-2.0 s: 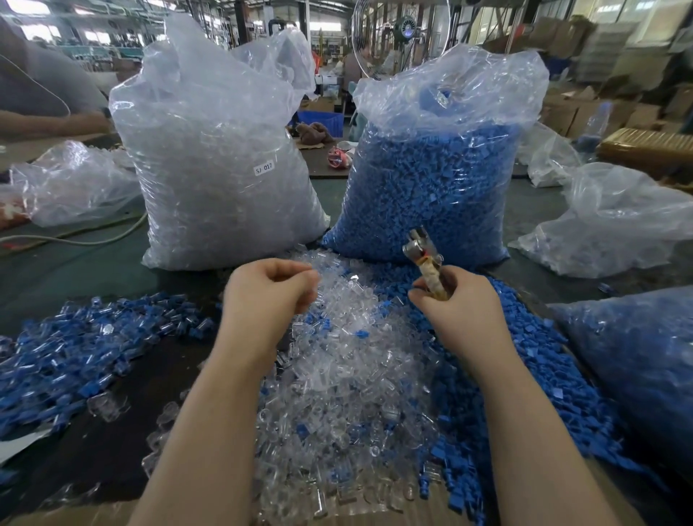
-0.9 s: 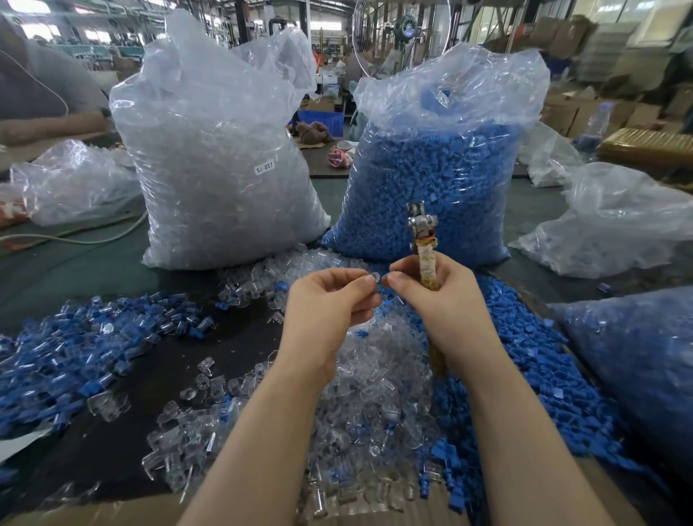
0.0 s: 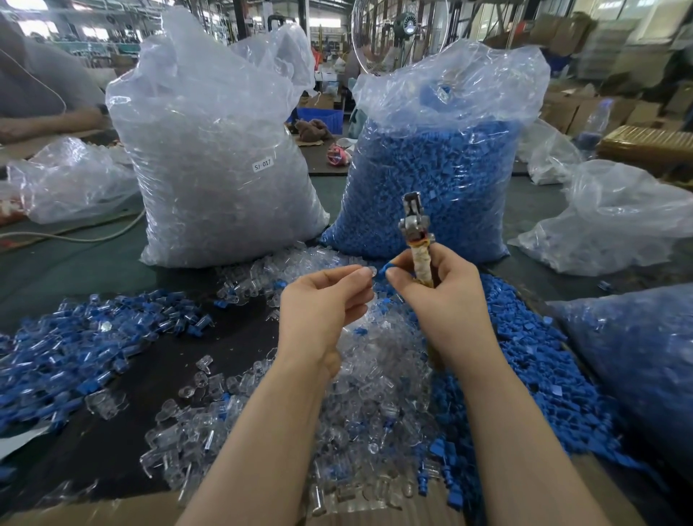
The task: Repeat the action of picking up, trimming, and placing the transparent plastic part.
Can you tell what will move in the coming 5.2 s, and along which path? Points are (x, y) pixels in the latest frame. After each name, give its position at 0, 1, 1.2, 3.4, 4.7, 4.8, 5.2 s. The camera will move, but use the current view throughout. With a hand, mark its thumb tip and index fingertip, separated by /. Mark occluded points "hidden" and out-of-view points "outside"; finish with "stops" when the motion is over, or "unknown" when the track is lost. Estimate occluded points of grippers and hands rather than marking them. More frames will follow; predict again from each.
metal pliers with taped handle: (419, 243) (406, 254) (403, 273) (435, 308) (432, 309) (432, 303) (434, 254)
small blue plastic piece: (384, 268) (374, 265) (370, 256) hidden hidden hidden hidden
clear plastic cap: hidden hidden hidden hidden (314, 283) (317, 276) (355, 271)
left hand: (369, 271)/(367, 270) (370, 269)/(369, 264) (367, 262)/(366, 257) (190, 277)/(192, 271) (317, 290)/(314, 285) (317, 277)/(312, 286) (353, 272)/(347, 275)
right hand: (388, 270)/(395, 274) (385, 281)/(381, 277) (386, 305)/(381, 295) (440, 334)/(453, 332) (437, 328)/(449, 331) (436, 321)/(450, 328) (410, 274)/(412, 280)

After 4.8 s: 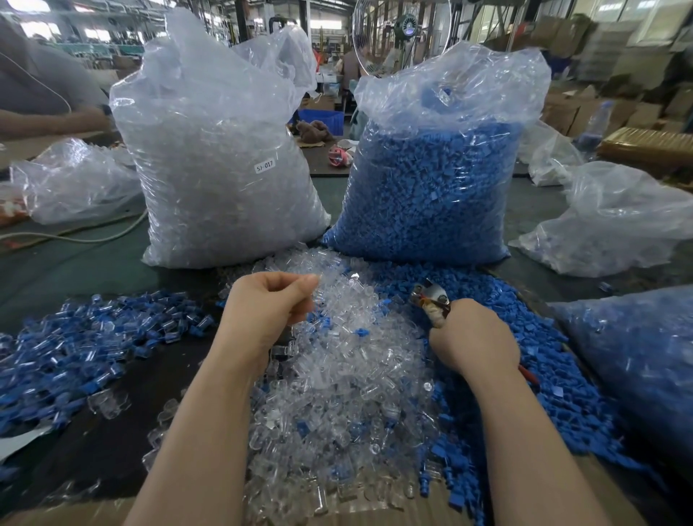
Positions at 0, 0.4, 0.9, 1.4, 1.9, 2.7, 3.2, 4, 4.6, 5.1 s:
metal pliers with taped handle: (432, 305) (434, 256) (405, 247) (405, 249) (402, 252) (393, 283) (389, 282) (390, 282) (449, 302) (448, 309)
clear plastic cap: (317, 278) (355, 273) (370, 273) (373, 273) (370, 272) (362, 259) (353, 255) (361, 262) hidden hidden
small blue plastic piece: hidden hidden (377, 272) (378, 271) (373, 270) (364, 256) (355, 252) (363, 260) hidden hidden
left hand: (317, 279)/(312, 287) (353, 273)/(347, 277) (370, 278)/(369, 279) (375, 283)/(376, 278) (373, 272)/(370, 277) (357, 260)/(360, 262) (347, 256)/(350, 259) (357, 264)/(360, 267) (137, 329)/(144, 307) (252, 307)/(267, 282)
right hand: (435, 322)/(450, 330) (410, 276)/(411, 282) (383, 270)/(387, 267) (385, 275)/(382, 270) (382, 278)/(377, 270) (388, 316)/(377, 310) (380, 319)/(376, 309) (390, 321)/(382, 315) (453, 328)/(465, 329) (452, 333)/(464, 328)

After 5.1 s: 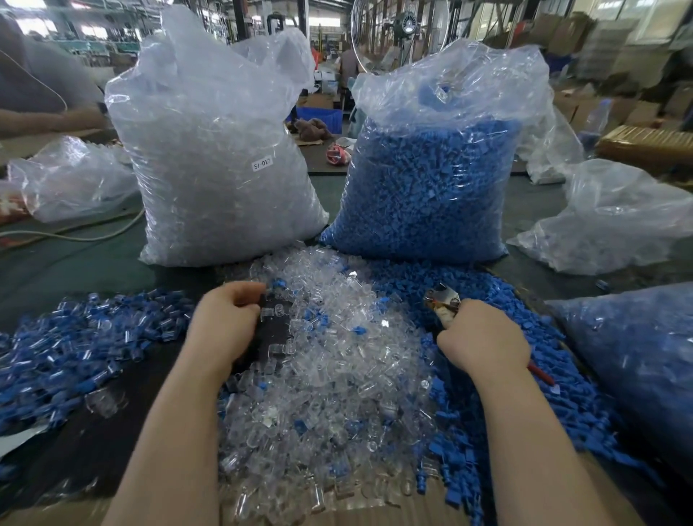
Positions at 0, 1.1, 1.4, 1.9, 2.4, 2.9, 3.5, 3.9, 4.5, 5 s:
metal pliers with taped handle: (444, 307) (427, 262) (426, 254) (412, 251) (408, 251) (392, 274) (393, 281) (426, 275) (446, 307) (443, 307)
clear plastic cap: hidden (340, 274) (361, 268) (373, 266) (373, 268) (360, 255) (362, 255) (245, 256) hidden hidden
small blue plastic piece: hidden hidden (389, 273) (381, 269) (378, 267) (362, 252) (364, 253) (245, 254) hidden hidden
left hand: (248, 306)/(264, 280) (337, 272)/(343, 275) (358, 268)/(356, 268) (373, 270)/(374, 266) (380, 271)/(380, 269) (357, 257)/(358, 259) (358, 259)/(361, 259) (246, 259)/(245, 258) (214, 273)/(216, 262) (286, 326)/(295, 304)
right hand: (448, 331)/(459, 326) (402, 281)/(411, 282) (395, 275)/(395, 270) (388, 270)/(394, 276) (387, 275)/(386, 275) (379, 300)/(374, 292) (392, 308)/(379, 308) (426, 293)/(434, 298) (450, 332)/(463, 329) (449, 334)/(457, 329)

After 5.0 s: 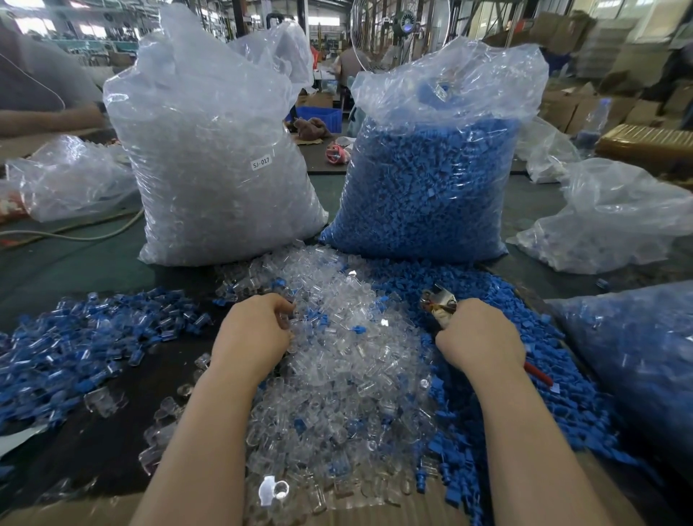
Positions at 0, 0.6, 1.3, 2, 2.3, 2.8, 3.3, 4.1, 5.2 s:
metal pliers with taped handle: (441, 307) (433, 309) (440, 270) (426, 252) (421, 249) (412, 250) (409, 251) (391, 278) (413, 281)
clear plastic cap: hidden (303, 298) (323, 278) (359, 279) (364, 271) (365, 264) (371, 259) (361, 256) (234, 258)
small blue plastic piece: hidden hidden hidden (395, 271) (381, 265) (376, 264) (377, 257) (363, 252) (234, 255)
left hand: (283, 326)/(292, 304) (305, 298)/(308, 305) (319, 280)/(322, 280) (354, 285)/(356, 276) (360, 275)/(365, 270) (366, 263)/(364, 259) (378, 265)/(374, 247) (359, 259)/(359, 251) (237, 263)/(236, 260)
right hand: (447, 334)/(455, 329) (443, 332)/(452, 331) (421, 284)/(427, 289) (402, 266)/(401, 265) (389, 260)/(393, 264) (383, 259)/(391, 269) (383, 259)/(387, 265) (375, 296)/(385, 296) (411, 295)/(422, 303)

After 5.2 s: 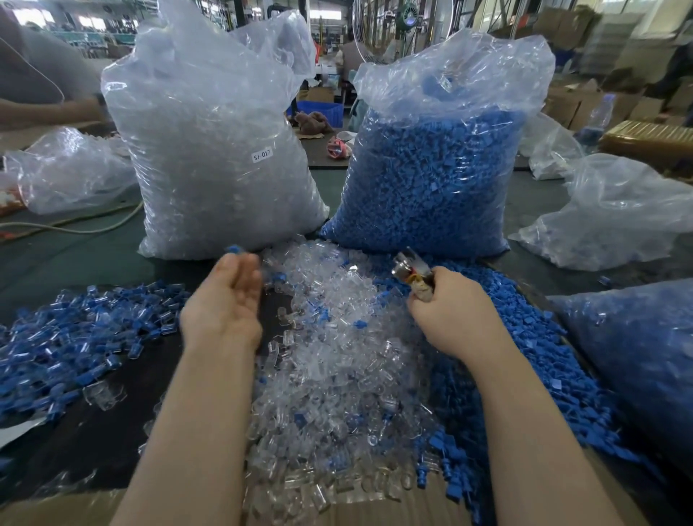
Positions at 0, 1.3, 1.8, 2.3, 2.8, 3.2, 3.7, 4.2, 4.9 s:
metal pliers with taped handle: (416, 277) (442, 294) (443, 269) (438, 241) (420, 241) (412, 244) (405, 254) (394, 274) (394, 277)
clear plastic cap: hidden (296, 314) (341, 268) (355, 257) (367, 254) (373, 254) (363, 255) stops
small blue plastic piece: hidden hidden hidden (396, 255) (378, 252) (378, 251) (365, 252) stops
left hand: (238, 257)/(236, 254) (297, 312)/(291, 315) (339, 270)/(348, 266) (354, 259)/(352, 257) (371, 258)/(369, 254) (375, 260)/(375, 252) (363, 258)/(362, 255) stops
right hand: (413, 291)/(425, 299) (443, 312)/(459, 318) (439, 279)/(446, 286) (406, 254)/(405, 253) (386, 250)/(391, 253) (384, 253)/(388, 256) (384, 271)/(383, 271) (376, 293)/(384, 292) (390, 298)/(380, 302)

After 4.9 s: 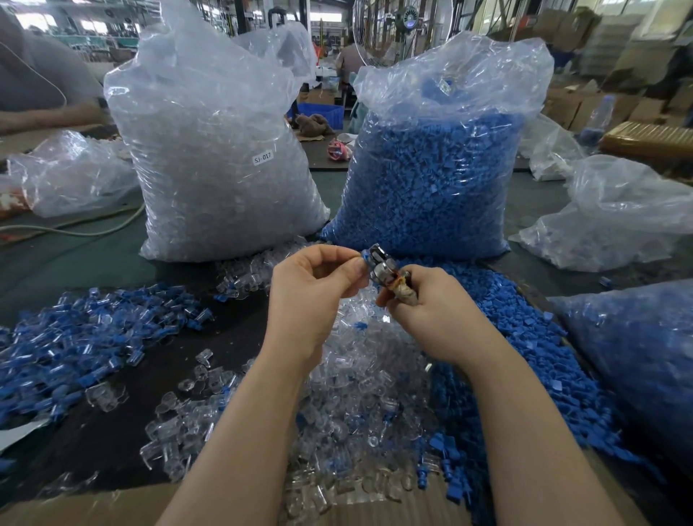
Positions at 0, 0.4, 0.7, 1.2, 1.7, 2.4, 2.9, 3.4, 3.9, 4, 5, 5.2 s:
metal pliers with taped handle: (394, 279) (435, 287) (448, 297) (441, 304) (443, 277) (442, 253) (438, 248) (423, 246) (408, 249) (408, 250) (399, 277) (399, 276)
clear plastic cap: (364, 258) (192, 275) hidden hidden hidden hidden hidden hidden hidden hidden hidden hidden
small blue plastic piece: (366, 255) (191, 273) hidden hidden hidden hidden hidden hidden hidden hidden hidden hidden
clear plastic cap: hidden hidden hidden hidden hidden (345, 275) (370, 262) stops
small blue plastic piece: hidden hidden hidden hidden hidden (411, 267) (396, 261) (384, 258) (377, 255) stops
left hand: (361, 264)/(362, 259) (196, 282)/(199, 273) unknown
right hand: (390, 300)/(380, 304) (435, 304)/(447, 309) (449, 320)/(464, 319) (444, 326)/(457, 325) (428, 288)/(449, 295) (420, 263)/(420, 268) (406, 254)/(405, 259) (394, 255)/(398, 258) (384, 258)/(386, 261) (386, 261)/(382, 261) (395, 301)/(383, 301) (396, 300)/(383, 299)

